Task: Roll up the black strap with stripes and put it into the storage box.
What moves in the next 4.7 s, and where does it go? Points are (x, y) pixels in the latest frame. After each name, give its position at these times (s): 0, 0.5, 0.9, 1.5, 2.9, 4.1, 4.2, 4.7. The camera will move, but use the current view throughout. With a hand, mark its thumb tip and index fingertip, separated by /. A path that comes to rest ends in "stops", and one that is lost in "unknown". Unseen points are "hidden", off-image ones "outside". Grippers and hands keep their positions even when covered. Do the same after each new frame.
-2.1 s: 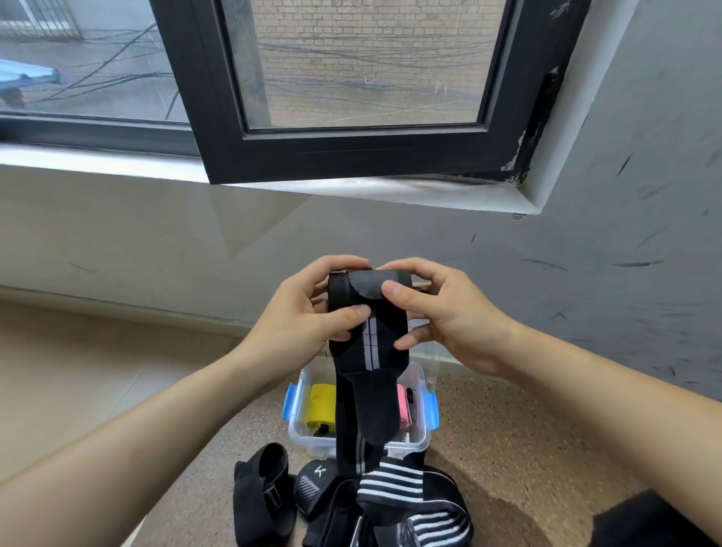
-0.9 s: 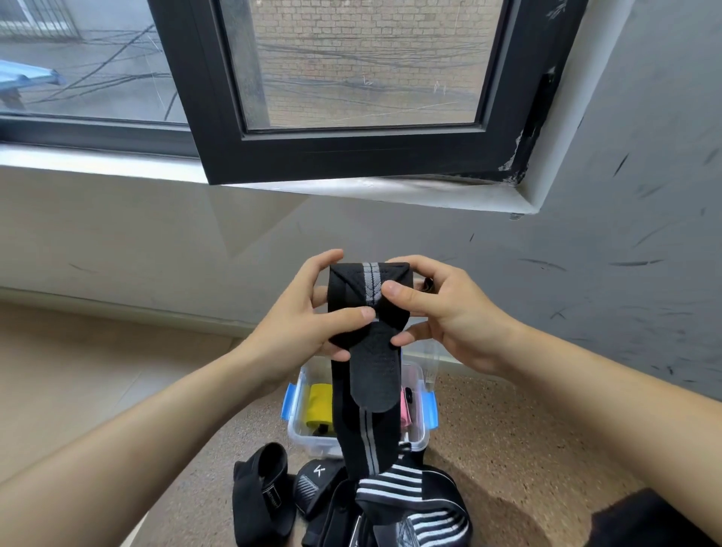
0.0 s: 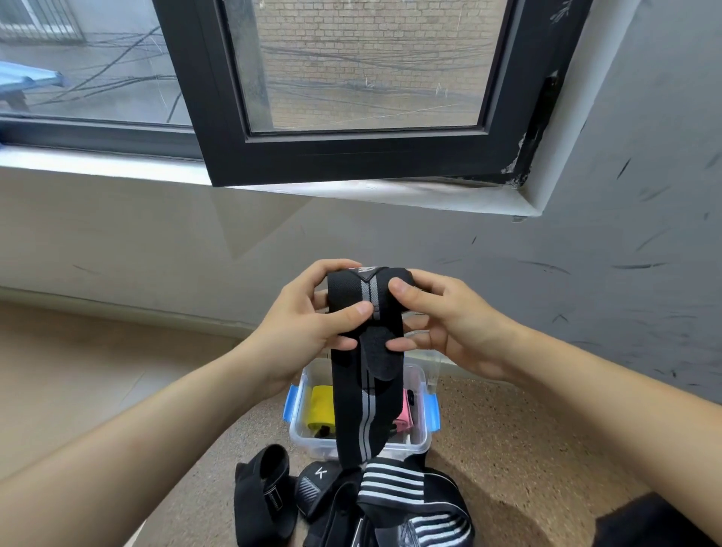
black strap with two light grey centre stripes: (368, 327) (371, 327) (369, 324) (381, 320) (370, 321) (374, 306) stops
left hand: (370, 307)/(365, 270) (373, 284)/(380, 283) (368, 297)/(367, 278) (379, 291)/(373, 265) (366, 286)/(372, 280) (362, 305)/(362, 268) (367, 309)/(365, 266) (370, 296)/(368, 276)
right hand: (389, 288)/(370, 286) (386, 311)/(382, 271) (385, 302)/(377, 278) (390, 284)/(383, 272) (386, 322)/(382, 271) (388, 297)/(382, 266) (394, 279)/(378, 275) (390, 310)/(385, 281)

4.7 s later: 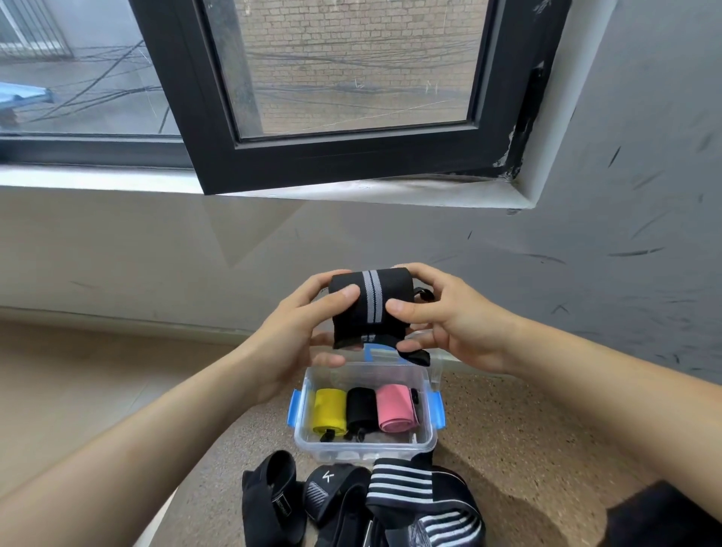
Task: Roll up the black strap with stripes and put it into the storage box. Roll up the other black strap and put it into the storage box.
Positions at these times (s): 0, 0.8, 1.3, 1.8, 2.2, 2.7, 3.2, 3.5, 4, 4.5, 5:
black strap with two light grey centre stripes: (372, 305) (358, 355) (337, 414) (330, 432) stops
black strap with many white stripes: (422, 496) (422, 496) (422, 496) (422, 496) (422, 496) (422, 496) (422, 496) (419, 485) (419, 486) (419, 483) (450, 473)
black wrist brace with K logo: (328, 487) (328, 487) (328, 487) (328, 487) (328, 487) (328, 487) (328, 487) (345, 529) (345, 526) (343, 535) (343, 535)
black Lara Star wrist wrap with dark grey stripes: hidden outside outside outside outside outside outside outside outside (369, 545) (367, 535)
left hand: (366, 296)/(364, 276) (349, 373)/(349, 324) (315, 439)/(298, 404) (316, 438)/(297, 410) (315, 439)/(296, 408) (341, 473)/(335, 458) outside/(363, 523) (319, 526)/(322, 508) (326, 540)/(331, 510) outside outside/(436, 546)
right hand: (387, 310)/(381, 280) (367, 369)/(362, 341) (343, 426)/(334, 401) (332, 442)/(330, 421) (342, 437)/(328, 425) (370, 441)/(366, 438) outside/(387, 532) outside/(409, 531) outside (467, 497)/(479, 511) (515, 479)/(521, 486)

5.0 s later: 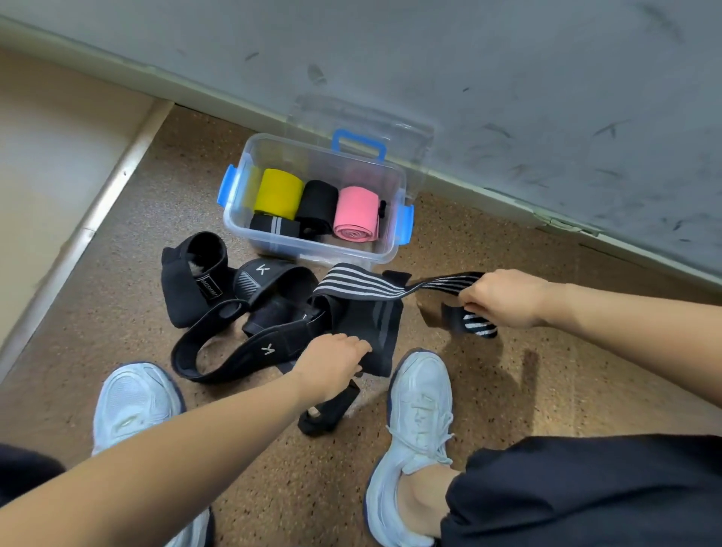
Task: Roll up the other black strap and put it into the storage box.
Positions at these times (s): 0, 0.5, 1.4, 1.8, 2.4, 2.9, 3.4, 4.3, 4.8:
black strap with many white stripes: (400, 288) (360, 304) (399, 299) (407, 309) (407, 309) (407, 309) (294, 284) (277, 330) (277, 359)
black wrist brace with K logo: (257, 321) (257, 321) (257, 321) (257, 321) (252, 365) (247, 366) (295, 429) (285, 397) (285, 397)
black Lara Star wrist wrap with dark grey stripes: (302, 325) (301, 316) (317, 332) (317, 333) (285, 321) (273, 285) (236, 270) (175, 274) (176, 272)
black Lara Star wrist wrap with dark grey stripes: (333, 406) (333, 406) (333, 406) (333, 406) (319, 385) (334, 276) (384, 232) (373, 379) (373, 379)
left hand: (359, 362)/(367, 343) (279, 323)/(293, 310) (302, 368)/(317, 333) (311, 360)/(318, 321) (275, 313)/(279, 312) (257, 272)/(265, 270) (193, 264)/(208, 264) (182, 276)/(167, 266) (156, 260)/(130, 246)
right hand: (467, 304)/(470, 311) (392, 310)/(387, 300) (415, 305)/(425, 298) (371, 323)/(375, 312) (341, 407)/(334, 381) (356, 280)/(362, 277) (446, 167)/(446, 158) (326, 295)/(321, 248) (241, 316)/(245, 281)

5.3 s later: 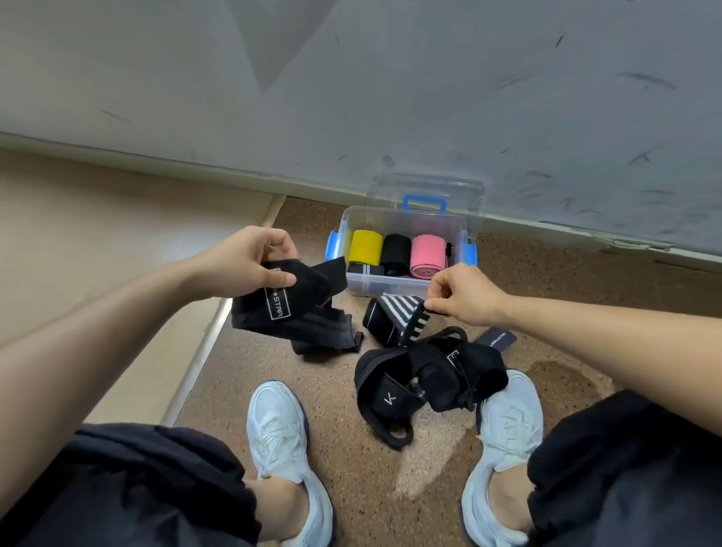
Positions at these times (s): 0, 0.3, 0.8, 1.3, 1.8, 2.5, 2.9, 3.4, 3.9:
black strap with many white stripes: (398, 317) (381, 311) stops
black wrist brace with K logo: (387, 398) (387, 398) (387, 398) (400, 378) (455, 361) (425, 360) (404, 370) (425, 420) (425, 420)
black Lara Star wrist wrap with dark grey stripes: (288, 301) (301, 315) (335, 340) (344, 341) (393, 329) (388, 289) (351, 300) (356, 311) (372, 290)
black Lara Star wrist wrap with dark grey stripes: (460, 372) (460, 372) (449, 378) (464, 355) (503, 310) (440, 296) (482, 289) (458, 278) (424, 274)
left hand: (290, 279)/(288, 269) (308, 294)/(318, 284) (347, 321)/(354, 308) (349, 327)/(357, 313) (400, 308)/(410, 296) (415, 306)/(409, 306) (376, 301)/(377, 301) (379, 285)/(382, 282) (398, 266)/(383, 280)
right hand: (427, 304)/(436, 309) (413, 303)/(403, 288) (438, 387)/(423, 355) (464, 361)/(454, 348) (503, 300)/(491, 298) (452, 275)/(445, 274) (488, 266)/(491, 264) (479, 246)/(481, 243) (442, 258)/(453, 253)

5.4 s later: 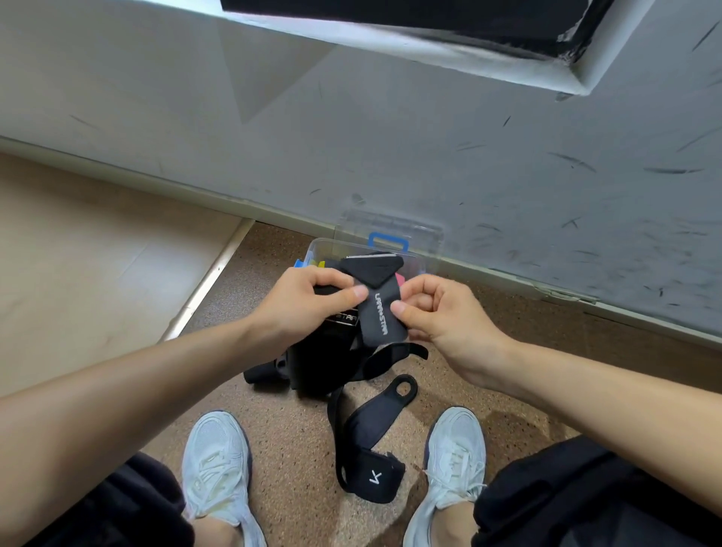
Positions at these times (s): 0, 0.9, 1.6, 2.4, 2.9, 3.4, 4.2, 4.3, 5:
black Lara Star wrist wrap with dark grey stripes: (327, 344) (328, 310) (332, 302) (324, 309) (349, 310) (353, 312) (351, 311) (353, 307) (359, 310)
black Lara Star wrist wrap with dark grey stripes: (376, 295) (403, 314) (374, 317) (411, 321) (332, 377) stops
left hand: (364, 292)/(361, 298) (337, 274)/(342, 272) (356, 251)/(366, 271) (328, 273)/(338, 282) (340, 287)/(358, 291) (342, 290)/(359, 296) (352, 309)/(364, 288) (353, 307)/(362, 282) (358, 263)/(363, 280)
right hand: (392, 308)/(396, 303) (439, 239)/(436, 245) (399, 263)/(387, 262) (440, 244)/(439, 256) (417, 263)/(403, 258) (406, 279)/(393, 270) (391, 314)/(362, 297) (399, 303)/(378, 294) (377, 312)/(368, 279)

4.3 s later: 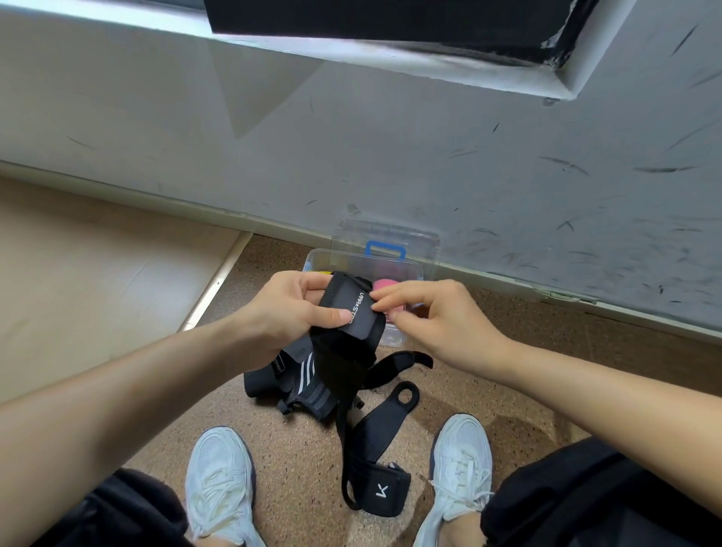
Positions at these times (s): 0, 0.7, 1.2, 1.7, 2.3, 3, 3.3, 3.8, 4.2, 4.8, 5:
black Lara Star wrist wrap with dark grey stripes: (349, 319) (354, 322) (361, 312) (384, 301) (377, 299) (373, 277) (371, 271) (372, 231) (362, 173) (374, 163) (374, 171)
left hand: (348, 319)/(358, 293) (352, 275)/(357, 292) (355, 284)/(366, 275) (358, 279)/(361, 276) (350, 273)/(351, 273) (348, 266)/(343, 262) (347, 251)/(342, 254) (374, 221)/(377, 187) (358, 127)/(368, 104) (353, 120)/(359, 125) (359, 120)/(364, 127)
right hand: (394, 313)/(373, 305) (373, 323)/(362, 291) (382, 315)/(381, 297) (403, 275)/(408, 245) (391, 302)/(387, 260) (391, 300)/(384, 252) (396, 282)/(383, 248) (394, 204)/(384, 197) (390, 120)/(374, 108) (392, 121)/(382, 108) (386, 136)/(379, 111)

